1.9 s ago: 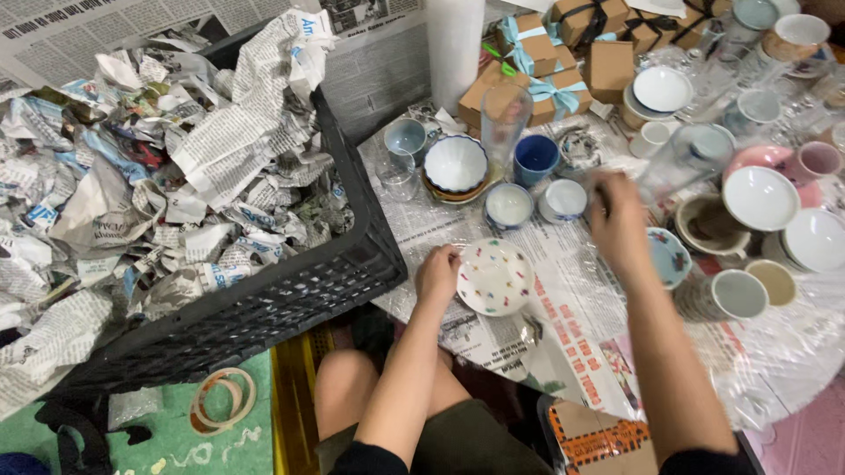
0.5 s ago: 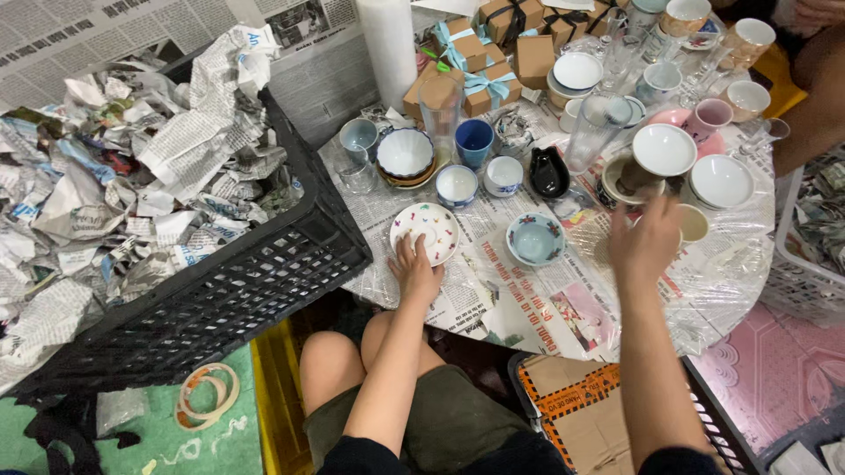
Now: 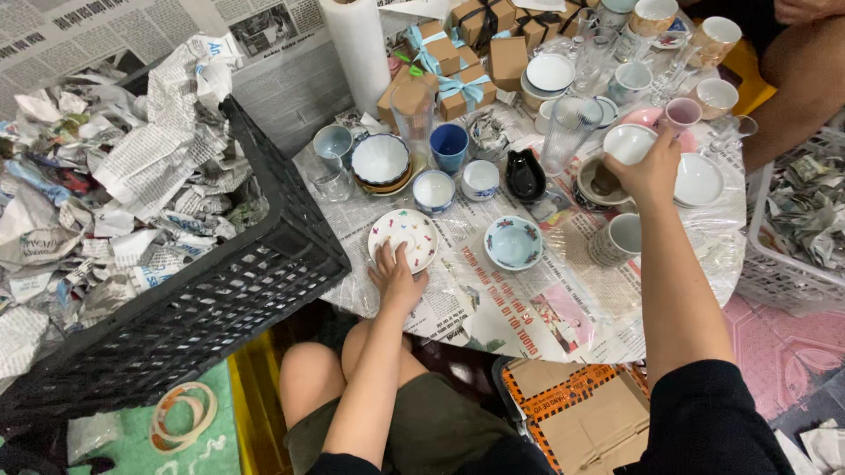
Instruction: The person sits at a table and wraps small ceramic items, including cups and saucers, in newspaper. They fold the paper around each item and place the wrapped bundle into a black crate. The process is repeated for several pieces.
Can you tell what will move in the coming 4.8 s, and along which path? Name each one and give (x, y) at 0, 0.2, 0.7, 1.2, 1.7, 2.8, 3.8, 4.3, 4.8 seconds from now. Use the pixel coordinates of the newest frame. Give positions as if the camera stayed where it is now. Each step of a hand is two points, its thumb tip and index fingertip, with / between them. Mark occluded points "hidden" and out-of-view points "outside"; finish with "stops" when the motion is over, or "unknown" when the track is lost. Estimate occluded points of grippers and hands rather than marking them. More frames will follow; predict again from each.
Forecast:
small white dish: (631, 145) (654, 133) (453, 288) stops
newspaper sheet with blue lettering and photo: hidden hidden hidden hidden hidden hidden (211, 135) (182, 111) (210, 141)
large crumpled newspaper piece: (169, 128) (169, 128) (169, 128) (169, 128) (203, 113) hidden hidden hidden hidden
bunch of blue-printed crumpled newspaper: hidden hidden hidden hidden hidden hidden (154, 157) (161, 37) (153, 102)
left hand: (427, 272)/(402, 240) (429, 273)/(405, 241) (431, 266)/(409, 238) (233, 235)/(230, 214) (216, 241)/(198, 225) (185, 199)/(155, 172) (140, 172)/(133, 152) (87, 146)/(60, 98) (181, 147)/(113, 115)
right hand: (602, 154)/(666, 113) (623, 152)/(687, 109) (451, 310)/(466, 260) (398, 255)/(393, 229) (245, 129)/(225, 122) (274, 211)/(233, 163) (240, 106)/(244, 107) (226, 59)/(206, 48) (187, 107)/(187, 56)

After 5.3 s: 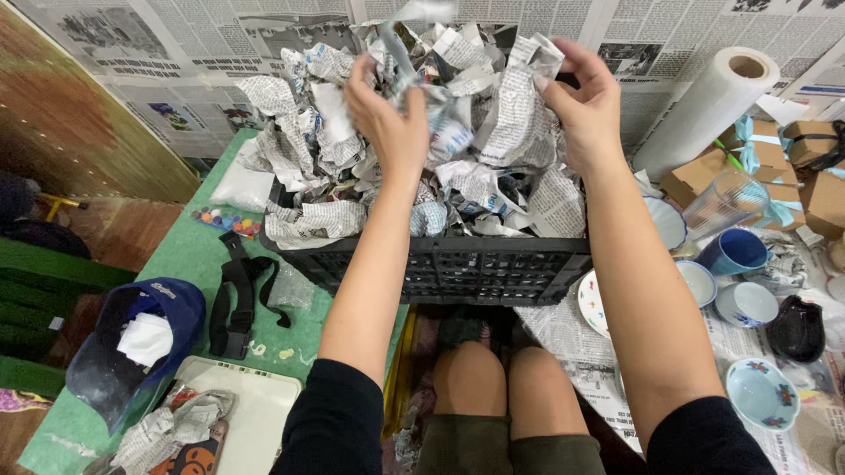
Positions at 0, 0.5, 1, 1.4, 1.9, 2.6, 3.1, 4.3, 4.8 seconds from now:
small white dish: (648, 387) (648, 387) (648, 387) (648, 387) (648, 387) (648, 387) (648, 387) (648, 387) (688, 384)
newspaper sheet with blue lettering and photo: (519, 108) (510, 94) (551, 218) (511, 346) (509, 346) (464, 334) (498, 356) (535, 410) (528, 408)
small newspaper scrap: hidden hidden hidden hidden (570, 409) (604, 184) hidden hidden hidden
left hand: (408, 80)/(370, 51) (488, 109)/(485, 97) (534, 272)/(526, 200) (475, 330)/(500, 304) (439, 336)/(460, 322) (416, 339)/(429, 317) (472, 358)/(482, 344) (461, 366)/(452, 361) (458, 367)/(448, 368)
right hand: (541, 84)/(558, 46) (535, 88)/(549, 65) (579, 186)/(593, 188) (553, 328)/(569, 325) (593, 386)/(582, 389) (626, 165)/(637, 159) (509, 450)/(528, 359) (640, 374)/(649, 372) (689, 381)/(695, 381)

